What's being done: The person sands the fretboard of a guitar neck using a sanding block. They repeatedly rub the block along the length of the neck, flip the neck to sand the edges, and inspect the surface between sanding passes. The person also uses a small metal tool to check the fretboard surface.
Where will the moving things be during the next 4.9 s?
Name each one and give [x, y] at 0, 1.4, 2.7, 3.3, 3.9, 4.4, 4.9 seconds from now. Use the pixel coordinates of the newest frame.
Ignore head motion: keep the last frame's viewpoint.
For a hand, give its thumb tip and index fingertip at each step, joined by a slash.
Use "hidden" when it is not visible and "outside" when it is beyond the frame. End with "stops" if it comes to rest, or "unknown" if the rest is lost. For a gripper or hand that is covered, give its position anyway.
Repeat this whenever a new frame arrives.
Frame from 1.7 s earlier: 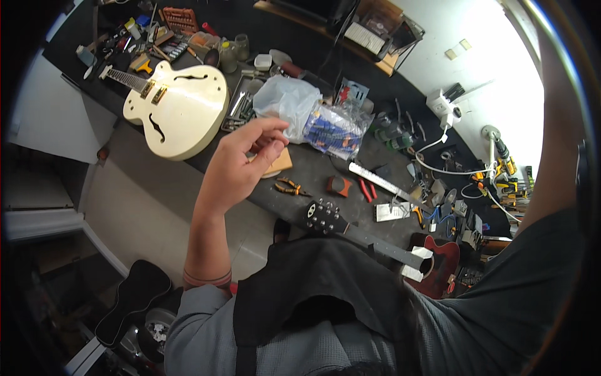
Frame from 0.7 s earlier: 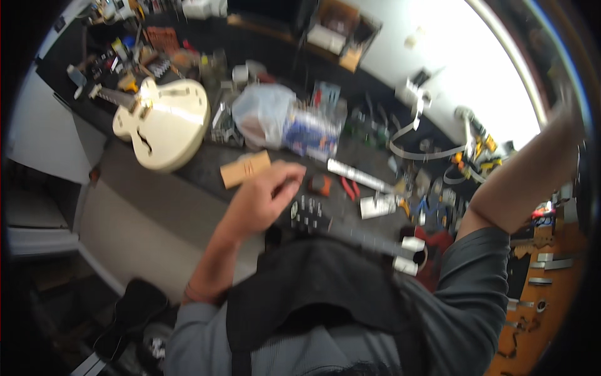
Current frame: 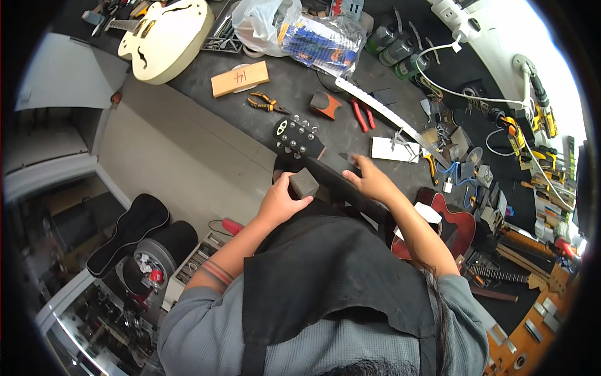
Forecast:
wooden sanding block: [239, 79] [239, 79] [239, 79] [239, 79] [243, 77] [254, 74] [361, 176]
left hand: [312, 197]/[297, 174] [336, 169]/[321, 147] [314, 112]/[329, 98] [335, 121]/[342, 110] [235, 95]/[234, 71] [243, 92]/[250, 71] [335, 181]/[358, 172]
right hand: [345, 172]/[351, 155] [348, 164]/[358, 167] [364, 197]/[382, 184] [367, 228]/[384, 220] [386, 226]/[393, 220] [332, 205]/[341, 197] [358, 193]/[368, 189]

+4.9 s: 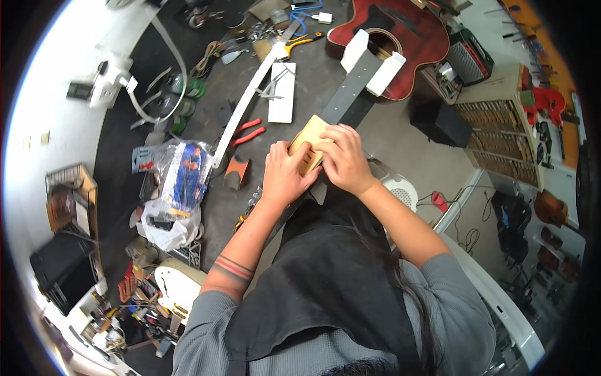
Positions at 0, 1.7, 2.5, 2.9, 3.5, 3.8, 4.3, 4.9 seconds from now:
wooden sanding block: [309, 143] [321, 142] [299, 165] [300, 164] [302, 163] [303, 163] [302, 160] [330, 132]
left hand: [314, 171]/[305, 146] [308, 174]/[306, 146] [293, 194]/[288, 172] [344, 112]/[333, 103] [358, 100]/[351, 86] [290, 195]/[286, 170] [296, 187]/[292, 164] [314, 165]/[312, 143]
right hand: [325, 154]/[319, 145] [288, 151]/[291, 145] [269, 180]/[272, 173] [331, 82]/[329, 80] [345, 63]/[344, 63] [272, 171]/[275, 164] [274, 170]/[278, 166] [296, 141]/[300, 138]

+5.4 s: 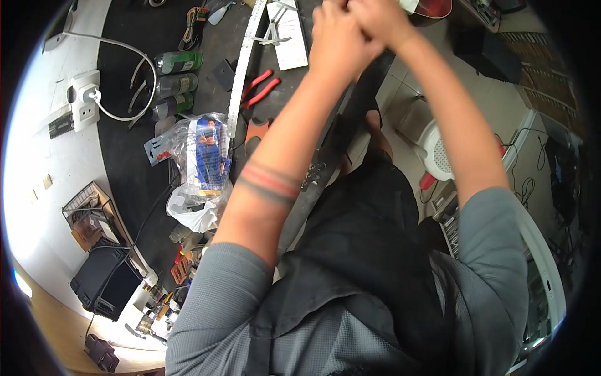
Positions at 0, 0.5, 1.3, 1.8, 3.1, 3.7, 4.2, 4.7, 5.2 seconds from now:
wooden sanding block: hidden hidden hidden hidden outside [360, 22] [356, 46] [325, 110] [358, 48]
left hand: [377, 41]/[362, 20] [380, 33]/[365, 9] [365, 66]/[349, 43] [389, 20]/[370, 3] [388, 17]/[369, 4] [388, 13]/outside [349, 95]/[342, 69] [325, 153]/[317, 122] [348, 97]/[340, 64]
right hand: [349, 1]/[346, 2] outside [334, 28]/[333, 24] outside outside outside [315, 67]/[319, 58] [290, 138]/[297, 129] [317, 76]/[315, 68]

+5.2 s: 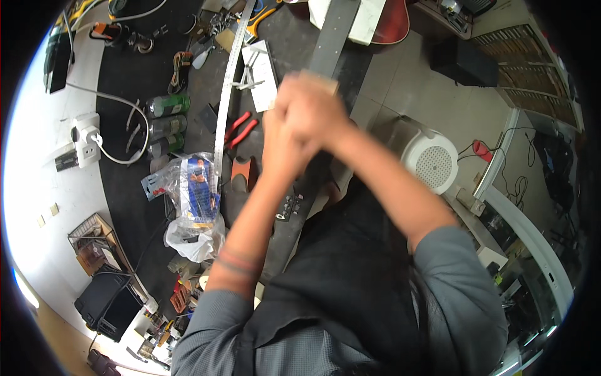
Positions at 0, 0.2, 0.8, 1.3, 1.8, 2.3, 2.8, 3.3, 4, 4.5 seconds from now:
wooden sanding block: [322, 86] [311, 115] [305, 124] [313, 106] [315, 101] [318, 96] [320, 91] [298, 148] [306, 136] [305, 130]
left hand: [318, 133]/[307, 103] [305, 157]/[298, 129] [306, 166]/[294, 136] [311, 154]/[304, 128] [339, 66]/[325, 53] [344, 53]/[328, 37] [315, 140]/[305, 112] [302, 182]/[293, 158] [304, 178]/[295, 154] [304, 177]/[296, 154]
right hand: [286, 118]/[284, 111] [273, 142]/[278, 137] [271, 149]/[275, 144] [276, 138]/[283, 132] [308, 40]/[308, 37] [314, 11]/[315, 15] [281, 118]/[286, 111] [270, 174]/[272, 165] [271, 163]/[274, 156] [271, 163]/[276, 158]

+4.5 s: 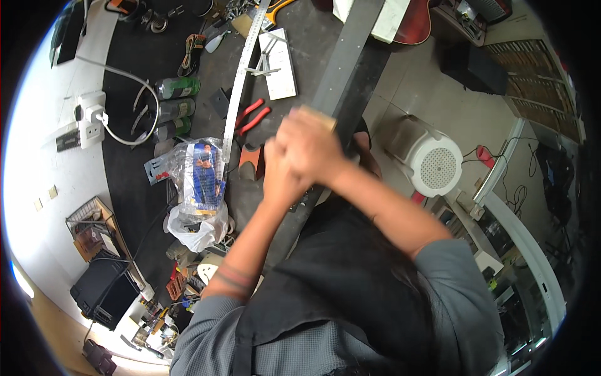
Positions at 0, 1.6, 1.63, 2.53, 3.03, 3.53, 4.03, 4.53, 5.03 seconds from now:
wooden sanding block: [319, 120] hidden hidden [341, 79] [332, 97] [323, 115] [314, 133] [331, 98] [273, 106]
left hand: [315, 168]/[308, 144] [344, 91]/[332, 72] [352, 77]/[338, 59] [330, 125]/[320, 100] [366, 49]/[352, 33] [343, 97]/[334, 74] [317, 171]/[308, 147] [329, 149]/[317, 124] [285, 129]/[265, 102]
right hand: [284, 151]/[289, 147] [318, 58]/[321, 53] [326, 40]/[328, 39] [302, 101]/[305, 95] [341, 15]/[340, 17] [316, 61]/[318, 57] [285, 153]/[290, 148] [303, 126]/[304, 120] [363, 54]/[350, 55]

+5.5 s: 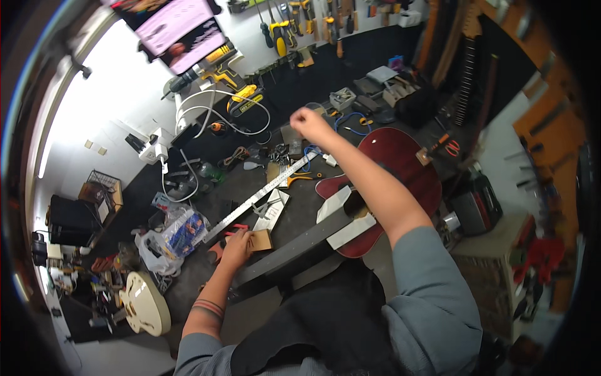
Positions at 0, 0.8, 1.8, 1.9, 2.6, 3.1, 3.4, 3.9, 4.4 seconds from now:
metal hex key: hidden [270, 76] [296, 100] [307, 122] [359, 217] [354, 216] [351, 215] [346, 214] [351, 211]
left hand: [248, 254]/[250, 236] [264, 296]/[254, 287] [273, 268]/[267, 256] [277, 263]/[270, 251] [354, 224]/[351, 223] [329, 239]/[322, 235] [330, 248]/[323, 245] [327, 258]/[322, 259] [328, 256]/[322, 255]
right hand: [287, 124]/[288, 121] [270, 84]/[273, 91] [300, 109]/[306, 117] [306, 128]/[313, 137] [372, 214]/[367, 210] [354, 210]/[353, 208] [349, 211]/[349, 209] [338, 202]/[342, 203] [344, 199]/[345, 201]

